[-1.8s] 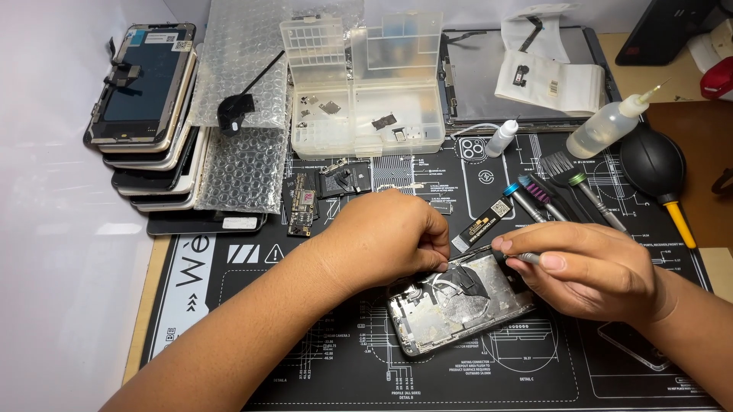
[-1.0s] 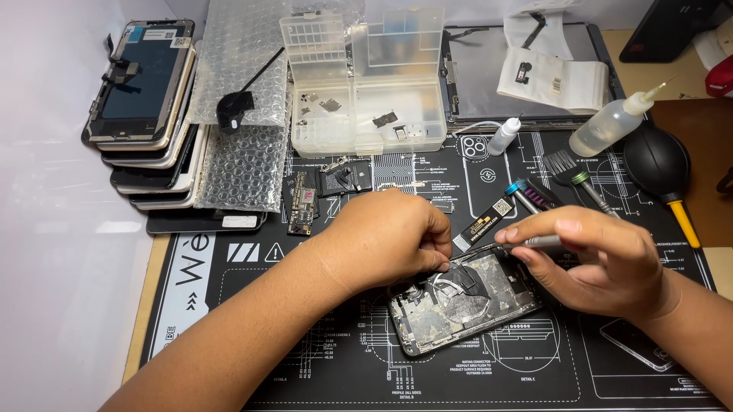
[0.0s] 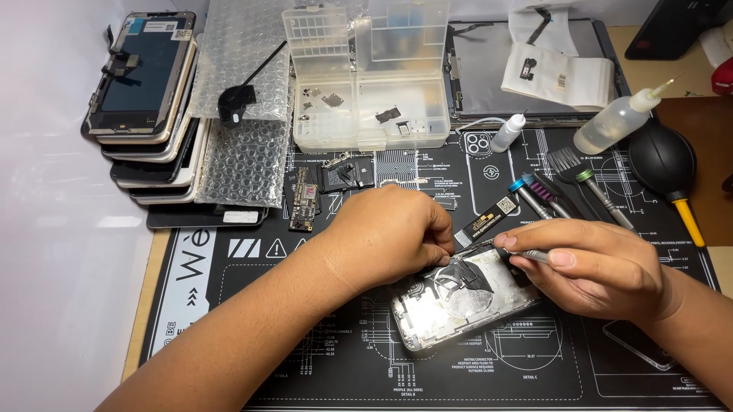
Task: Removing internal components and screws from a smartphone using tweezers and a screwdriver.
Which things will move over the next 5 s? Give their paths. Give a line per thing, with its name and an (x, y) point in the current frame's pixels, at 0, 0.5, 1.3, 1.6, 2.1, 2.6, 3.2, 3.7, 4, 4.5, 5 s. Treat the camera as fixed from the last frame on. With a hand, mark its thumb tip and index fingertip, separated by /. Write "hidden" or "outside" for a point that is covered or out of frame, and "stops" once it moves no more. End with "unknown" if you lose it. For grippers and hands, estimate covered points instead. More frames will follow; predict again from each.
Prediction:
silver screwdriver with red cap: (538, 256) (534, 255) (529, 268) (527, 263) (527, 262) (529, 257) (536, 250) (546, 242) (536, 210) (512, 201) (510, 215)
right hand: (522, 260)/(560, 261) (522, 262)/(560, 260) (517, 273)/(534, 277) (527, 277)/(540, 278) (516, 274)/(538, 272) (524, 270)/(547, 266) (524, 263)/(555, 249) (527, 254)/(582, 230) (510, 209)/(515, 201) (493, 206)/(492, 191) (487, 212)/(475, 204)

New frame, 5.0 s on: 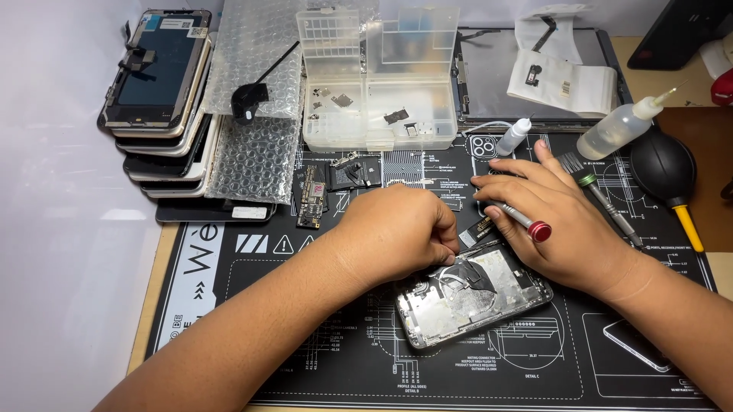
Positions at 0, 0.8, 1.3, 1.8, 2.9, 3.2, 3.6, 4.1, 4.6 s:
opened smartphone chassis: (474, 294) (475, 292) (466, 295) (446, 311) (426, 310) stops
silver screwdriver with red cap: (515, 215) (571, 212) (585, 246) (536, 235) (485, 264) (482, 265) (481, 267) hidden hidden
left hand: (448, 258)/(447, 257) (447, 257)/(446, 258) (430, 253)/(437, 262) (429, 287)/(422, 271) (428, 252)/(424, 257) (430, 255)/(424, 260) (427, 254)/(430, 248) stops
right hand: (493, 211)/(481, 204) (539, 195)/(521, 178) (540, 235)/(550, 222) (523, 238)/(524, 212) (499, 277)/(470, 250) (496, 275)/(465, 248) (492, 277)/(464, 247) (480, 279)/(462, 246) (477, 277)/(461, 249)

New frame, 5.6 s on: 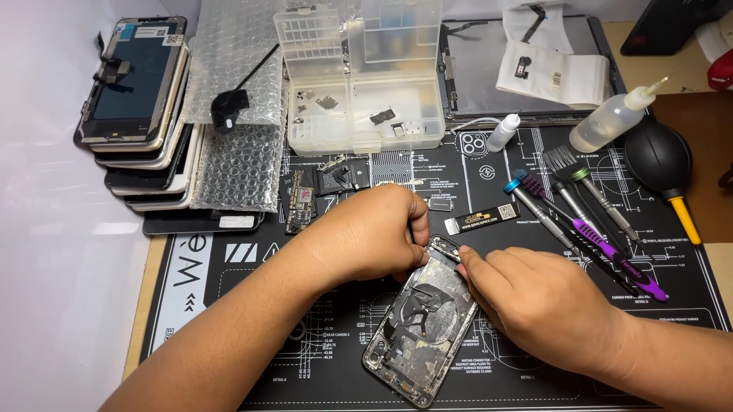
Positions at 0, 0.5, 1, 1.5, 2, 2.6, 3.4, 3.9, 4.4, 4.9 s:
silver screwdriver with red cap: (456, 259) (471, 260) (473, 265) (481, 267) (461, 259) (455, 259) (452, 257) (453, 259) (464, 261) (471, 262)
right hand: (465, 271)/(469, 264) (474, 265)/(502, 271) (474, 278)/(499, 286) (473, 273)/(486, 284) (470, 273)/(494, 287) (470, 275)/(473, 270) (470, 272)/(469, 260) (468, 272)/(466, 257) (474, 268)/(496, 283) (483, 276)/(501, 279)

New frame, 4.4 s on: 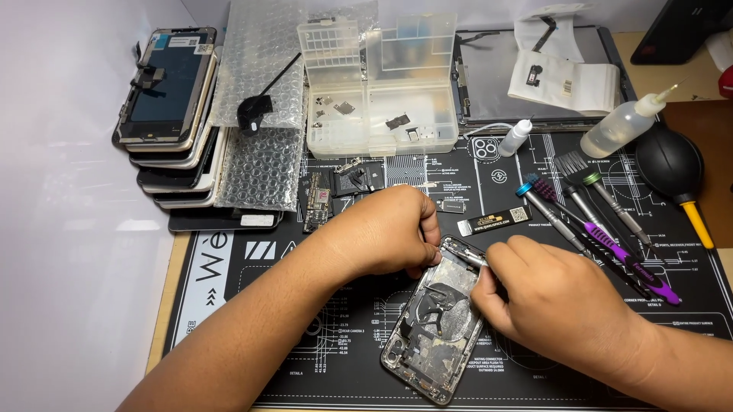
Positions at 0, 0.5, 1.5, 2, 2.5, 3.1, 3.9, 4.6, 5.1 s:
silver screwdriver with red cap: (476, 261) (483, 263) (474, 258) (470, 259) (480, 258) (485, 260) (492, 261) (475, 254) (475, 256)
left hand: (434, 262)/(434, 258) (433, 263)/(433, 257) (432, 264)/(437, 245) stops
right hand: (486, 268)/(508, 282) (495, 277)/(513, 280) (478, 273)/(503, 286) (476, 269)/(494, 274) (486, 266)/(495, 260) (488, 268)/(483, 259) (486, 267)/(486, 260) (477, 262)/(496, 266) (483, 265)/(486, 255)

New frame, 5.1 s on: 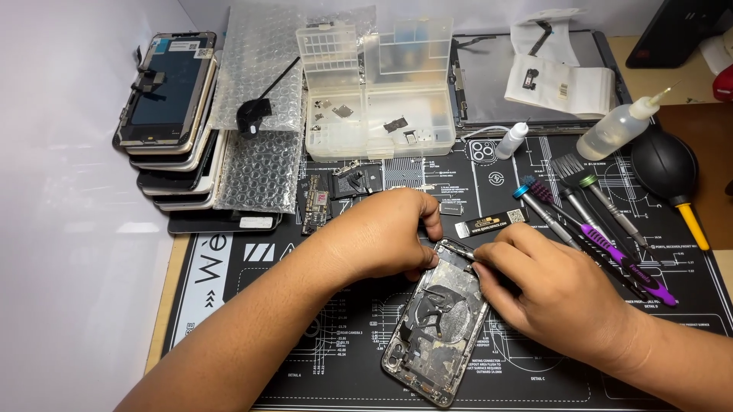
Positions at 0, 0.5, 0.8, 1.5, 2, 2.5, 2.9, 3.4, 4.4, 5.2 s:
silver screwdriver with red cap: (472, 257) (475, 260) (474, 261) (471, 258) (474, 259) (474, 258) (478, 255) (521, 195) hidden hidden
right hand: (480, 266)/(483, 256) (479, 267)/(473, 242) (478, 269)/(475, 249) (482, 269)/(472, 247) (481, 268)/(473, 246) (486, 270)/(476, 247) (488, 265)/(478, 242) (535, 203)/(530, 189) (519, 221)/(502, 182) (518, 228)/(505, 182)

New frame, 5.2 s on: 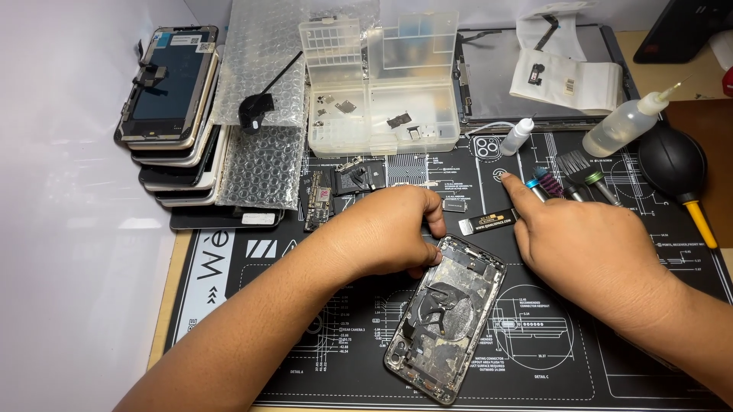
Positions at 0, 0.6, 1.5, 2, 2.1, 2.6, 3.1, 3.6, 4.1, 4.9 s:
opened smartphone chassis: (444, 320) (445, 321) (470, 314) (432, 300) stops
silver screwdriver with red cap: hidden (514, 233) (598, 206) (556, 232) (554, 232) (559, 230) (584, 246) (591, 289) (548, 280) (532, 277)
left hand: (435, 262)/(440, 243) (428, 256)/(439, 244) (478, 251)/(479, 251) (466, 256)/(474, 268) (468, 259)/(472, 272) (466, 258)/(471, 270) (465, 255)/(463, 269) (468, 264)/(469, 277) (461, 261)/(467, 279) (463, 263)/(466, 283)
right hand: (523, 225)/(510, 178) (517, 239)/(521, 226) (587, 217)/(579, 229) (544, 231)/(524, 215) (545, 232)/(524, 216) (556, 236)/(564, 202) (563, 259)/(570, 228) (555, 267)/(556, 257) (523, 279)/(600, 285) (516, 282)/(564, 278)

